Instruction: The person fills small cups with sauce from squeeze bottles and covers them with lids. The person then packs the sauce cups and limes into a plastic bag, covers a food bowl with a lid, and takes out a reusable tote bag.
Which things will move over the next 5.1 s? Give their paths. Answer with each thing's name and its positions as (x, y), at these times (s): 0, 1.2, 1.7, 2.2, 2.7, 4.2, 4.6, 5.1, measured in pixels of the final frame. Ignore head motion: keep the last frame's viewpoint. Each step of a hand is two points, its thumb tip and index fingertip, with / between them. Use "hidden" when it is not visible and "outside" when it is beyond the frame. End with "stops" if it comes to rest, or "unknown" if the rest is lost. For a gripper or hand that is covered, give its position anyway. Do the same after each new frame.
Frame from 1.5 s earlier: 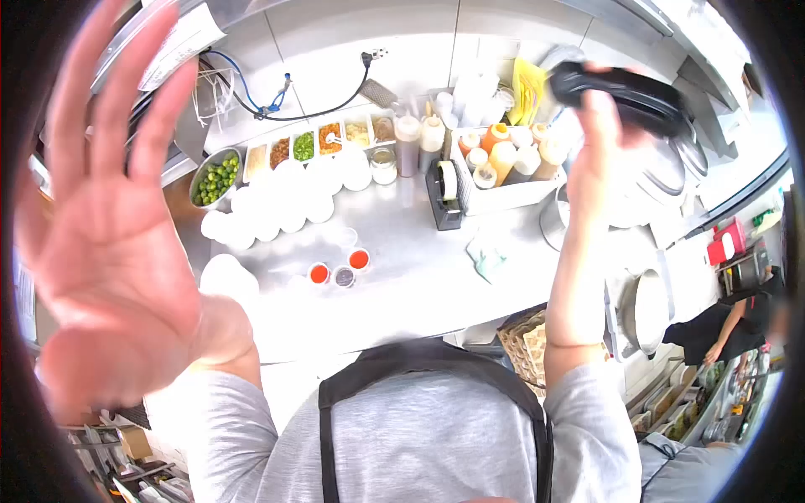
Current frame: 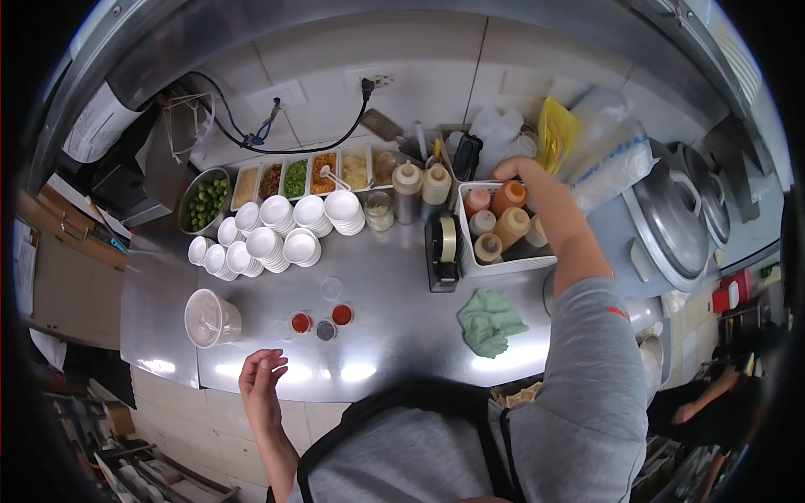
black smartphone: hidden hidden outside outside outside (525, 268) (514, 274) (485, 262)
left hand: (262, 359)/(267, 351) (276, 358)/(282, 353) (270, 363)/(275, 358) (275, 355)/(281, 350) (283, 372)/(290, 362) (297, 385)/(305, 376) stops
right hand: (495, 185)/(498, 189) (500, 194)/(503, 197) (509, 185)/(514, 186) (534, 191)/(536, 191) unknown

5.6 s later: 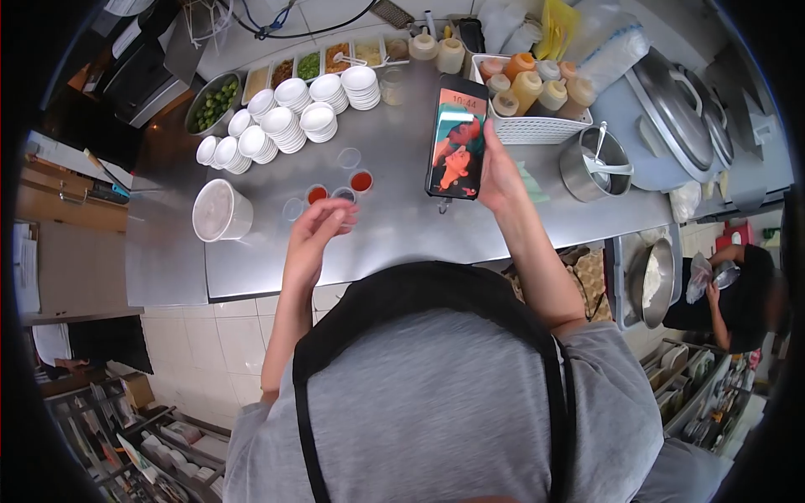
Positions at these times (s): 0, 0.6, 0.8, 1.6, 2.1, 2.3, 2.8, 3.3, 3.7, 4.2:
black smartphone: (458, 138) (473, 159) (530, 175) (680, 316) (689, 327) (690, 331) (692, 330) (693, 324) (697, 319) (694, 331)
left hand: (339, 211)/(348, 202) (442, 150)/(466, 160) (477, 67)/(537, 103) (429, 138)/(473, 170) (395, 152)/(432, 175) (392, 153)/(427, 175) (396, 154)/(429, 176) (395, 159)/(424, 180) (396, 193)/(408, 209) (398, 194)/(407, 208)
right hand: (481, 128)/(456, 128) (513, 149)/(484, 144) (572, 180)/(545, 168) (685, 323)/(688, 326) (687, 331)/(693, 332) (688, 335)/(695, 337) (690, 336)/(697, 339) (700, 341)/(701, 331) (704, 342)/(705, 328) (700, 355)/(702, 344)

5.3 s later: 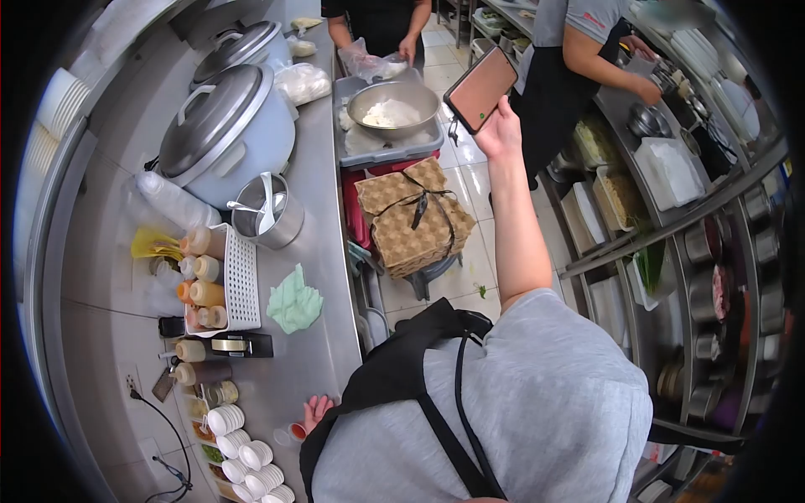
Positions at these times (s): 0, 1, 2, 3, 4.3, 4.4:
black smartphone: (481, 89) (179, 229) hidden hidden hidden hidden
left hand: (304, 405)/(314, 399) (333, 445)/(339, 435) outside outside outside outside
right hand: (506, 95)/(482, 81) (169, 214)/(168, 228) (181, 276)/(182, 280) outside outside (294, 497)/(273, 501)

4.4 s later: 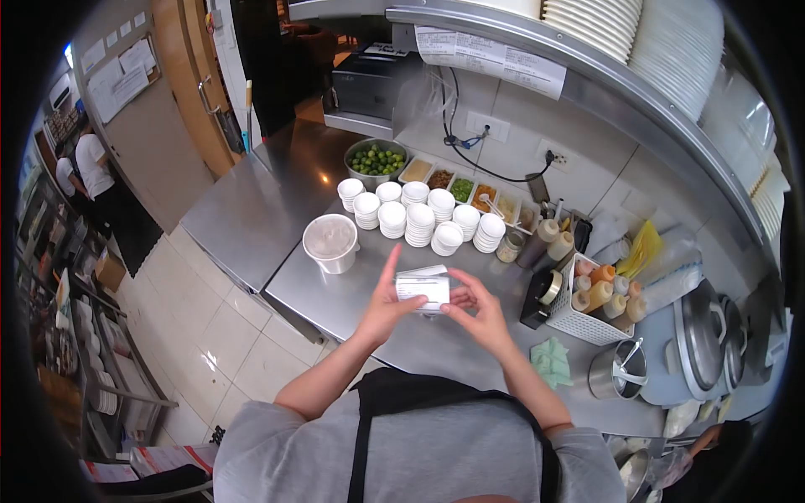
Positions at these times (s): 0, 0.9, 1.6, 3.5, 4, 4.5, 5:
white paper order ticket: (423, 292) (516, 482) hidden hidden hidden outside (185, 489)
white paper order ticket: (421, 273) (525, 486) hidden hidden hidden hidden hidden
left hand: (424, 300)/(398, 248) (502, 482)/(555, 469) unknown
right hand: (446, 308)/(449, 277) (517, 497)/(520, 493) unknown

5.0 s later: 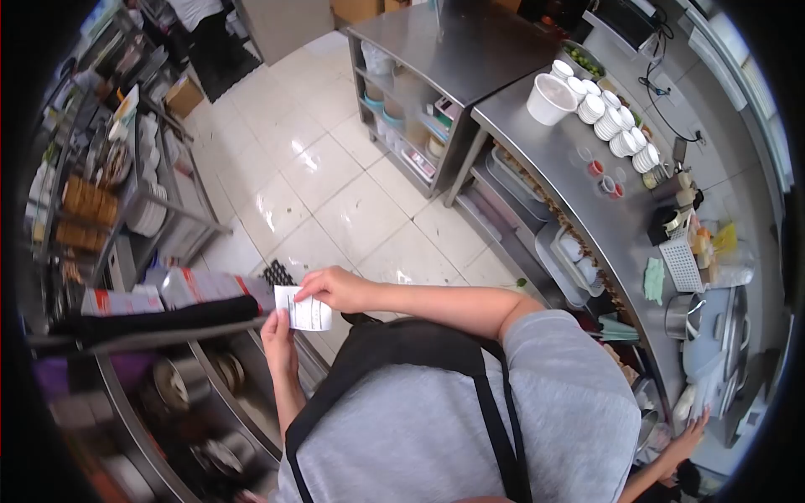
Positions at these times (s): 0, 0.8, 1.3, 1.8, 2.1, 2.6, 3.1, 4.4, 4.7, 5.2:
white paper order ticket: (303, 308) (221, 123) (212, 83) (109, 93) (66, 95) hidden hidden hidden hidden hidden
left hand: (281, 310)/(291, 302) (212, 153)/(213, 143) (206, 233)/(207, 237) (173, 230)/(176, 235) (177, 213)/(181, 217) (228, 151)/(234, 144) (241, 122)/(248, 124) (350, 122)/(355, 126) (396, 132)/(398, 134) (481, 255)/(480, 257)
right hand: (317, 297)/(298, 299) (455, 216)/(461, 217) (218, 78)/(213, 79) (115, 84)/(110, 87) (70, 94)/(67, 93) unknown

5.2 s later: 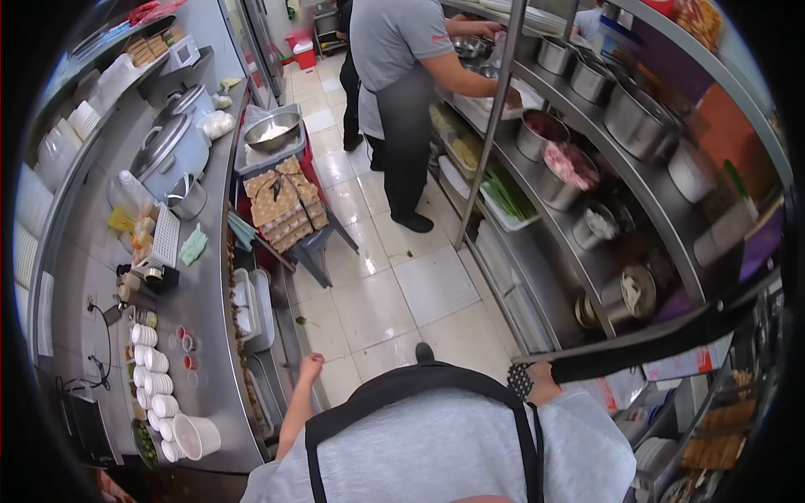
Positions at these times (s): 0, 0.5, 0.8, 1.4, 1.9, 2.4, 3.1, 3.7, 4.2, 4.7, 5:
small cup of red sauce: (182, 333) (182, 333) (182, 333) (182, 333) (182, 333) (182, 333) (182, 333) (160, 326) (160, 333) (162, 336) (172, 331)
small clear plastic lid: hidden hidden hidden hidden hidden (176, 348) (176, 348) (176, 348) (189, 361) (190, 349) (203, 341)
left hand: (321, 357)/(322, 356) (319, 349)/(318, 349) (308, 310)/(306, 309) (323, 294)/(323, 295) (321, 297)/(321, 299) (352, 394)/(352, 397) (232, 368)/(226, 367) (180, 339)/(183, 340) (146, 340)/(158, 336) (154, 335)/(157, 337) (164, 330)/(165, 335)
right hand: (526, 367)/(533, 363) (443, 257)/(446, 246) (452, 251)/(454, 243) (461, 248)/(467, 249) (457, 251)/(459, 247) (370, 237)/(371, 233) (186, 325)/(175, 322) (160, 324)/(151, 323) (161, 327)/(146, 331) (153, 334)/(157, 337) (163, 331)/(164, 333)

